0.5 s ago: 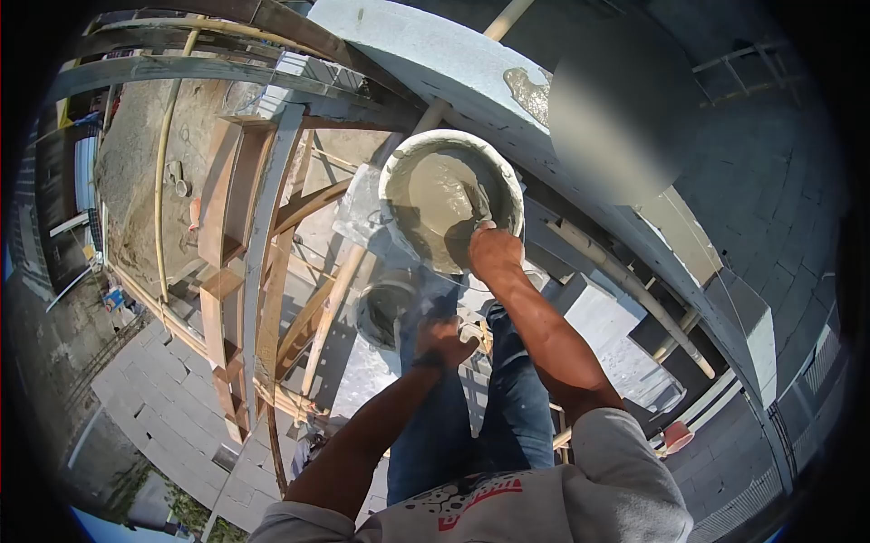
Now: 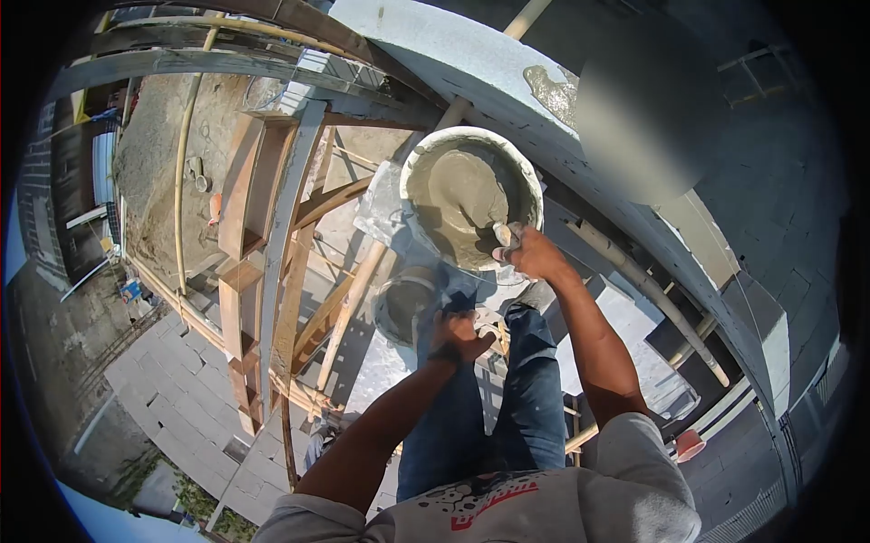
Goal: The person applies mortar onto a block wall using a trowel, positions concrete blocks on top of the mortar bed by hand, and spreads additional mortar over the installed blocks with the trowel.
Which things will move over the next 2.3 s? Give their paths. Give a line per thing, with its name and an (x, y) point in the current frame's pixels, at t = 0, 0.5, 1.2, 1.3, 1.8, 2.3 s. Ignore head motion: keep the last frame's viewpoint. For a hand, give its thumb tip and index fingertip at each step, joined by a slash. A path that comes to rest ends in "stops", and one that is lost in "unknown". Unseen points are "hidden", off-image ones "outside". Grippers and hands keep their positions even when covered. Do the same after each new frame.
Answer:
mortar trowel with wooden handle: (488, 233) (593, 275) (735, 362) (734, 373) (725, 375) (783, 336)
left hand: (491, 335)/(470, 314) (504, 345)/(489, 328) (517, 350)/(503, 334) (518, 351)/(504, 336) (513, 349)/(501, 332) (509, 343)/(496, 327)
right hand: (497, 255)/(507, 235) (589, 344)/(602, 324) (722, 398)/(720, 378) (719, 410)/(718, 389) (713, 415)/(708, 397) (779, 381)/(782, 370)

